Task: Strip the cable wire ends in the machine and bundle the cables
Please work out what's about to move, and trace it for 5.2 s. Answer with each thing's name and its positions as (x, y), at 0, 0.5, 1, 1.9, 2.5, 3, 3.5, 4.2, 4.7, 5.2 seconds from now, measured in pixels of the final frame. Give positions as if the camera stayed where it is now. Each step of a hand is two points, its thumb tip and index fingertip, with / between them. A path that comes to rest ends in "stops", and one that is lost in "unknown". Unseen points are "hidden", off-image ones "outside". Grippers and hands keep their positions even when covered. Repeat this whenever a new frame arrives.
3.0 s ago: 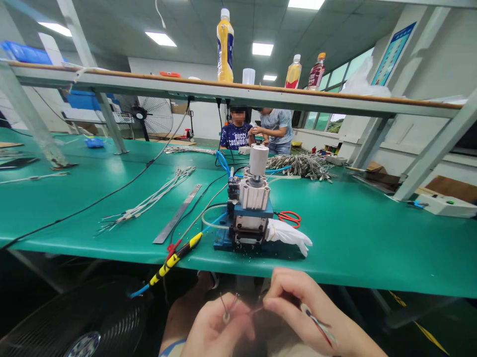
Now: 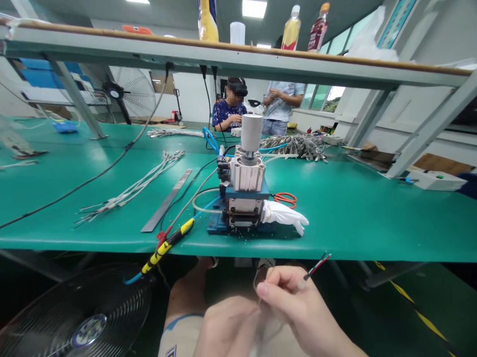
grey multi-core cable: (304, 281) (282, 274) (264, 268) (242, 259) (245, 261) (246, 259) (246, 261) (240, 287) (235, 286) (249, 277)

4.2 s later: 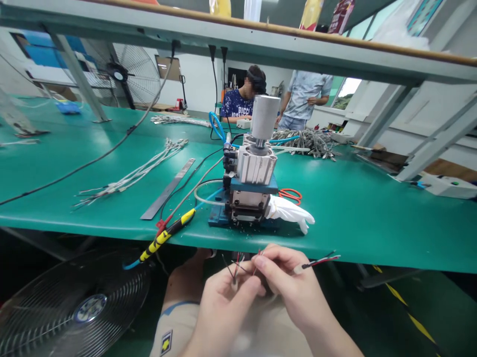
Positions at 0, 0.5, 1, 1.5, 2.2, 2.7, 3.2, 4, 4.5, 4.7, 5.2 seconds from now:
grey multi-core cable: (236, 285) (230, 284) (245, 275) (235, 283) (232, 286) (231, 286) (227, 285) stops
left hand: (257, 272)/(261, 281) (254, 269)/(254, 293) (254, 273)/(257, 292) (269, 276)/(262, 265) (266, 288)/(249, 289) (258, 279)/(248, 284) (254, 274)/(250, 289) (255, 277)/(248, 293) (246, 273)/(249, 285) (251, 272)/(248, 284) (255, 275)/(249, 286)
right hand: (255, 257)/(257, 272) (255, 265)/(254, 277) (256, 259)/(252, 267) (238, 281)/(231, 273) (258, 269)/(258, 270) (257, 260)/(262, 275) (257, 258)/(260, 273) (259, 255)/(259, 267) (262, 250)/(264, 260) (267, 248)/(268, 258) (252, 275)/(259, 275)

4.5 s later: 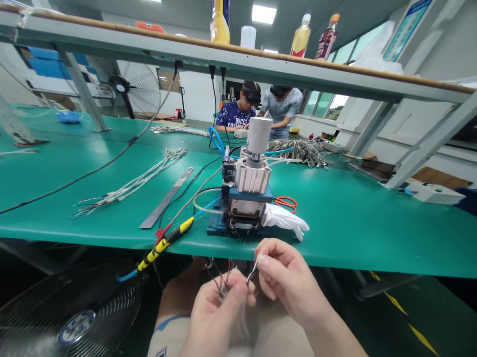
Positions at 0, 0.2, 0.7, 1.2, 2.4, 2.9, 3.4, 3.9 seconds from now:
grey multi-core cable: (226, 294) (227, 292) (226, 294) (225, 292) hidden (227, 320) (231, 304) (225, 319)
left hand: (244, 279)/(247, 292) (249, 278)/(246, 291) (253, 282)/(247, 293) (254, 280)/(244, 294) unknown
right hand: (259, 256)/(261, 267) (264, 254)/(265, 264) (249, 282)/(257, 281) (254, 281)/(257, 288) unknown

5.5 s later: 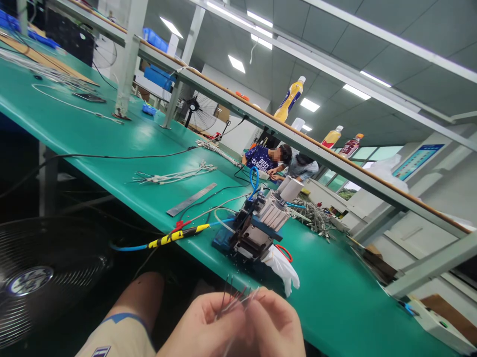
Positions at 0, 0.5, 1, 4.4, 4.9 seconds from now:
grey multi-core cable: (226, 312) (227, 314) (226, 316) (235, 337) (232, 296)

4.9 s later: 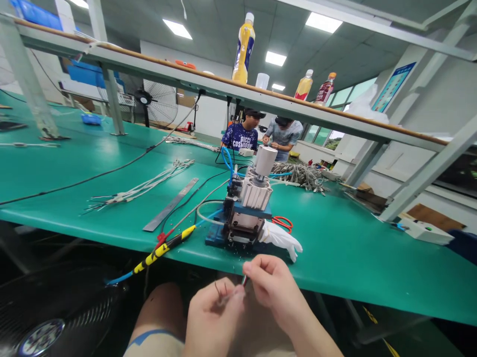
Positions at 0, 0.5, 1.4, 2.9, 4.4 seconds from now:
grey multi-core cable: (233, 296) (233, 268) (235, 267) stops
left hand: (242, 285)/(240, 309) (238, 236)/(234, 250) (239, 233)/(235, 244) stops
right hand: (245, 262)/(252, 277) (273, 253)/(271, 262) (273, 255)/(272, 266) stops

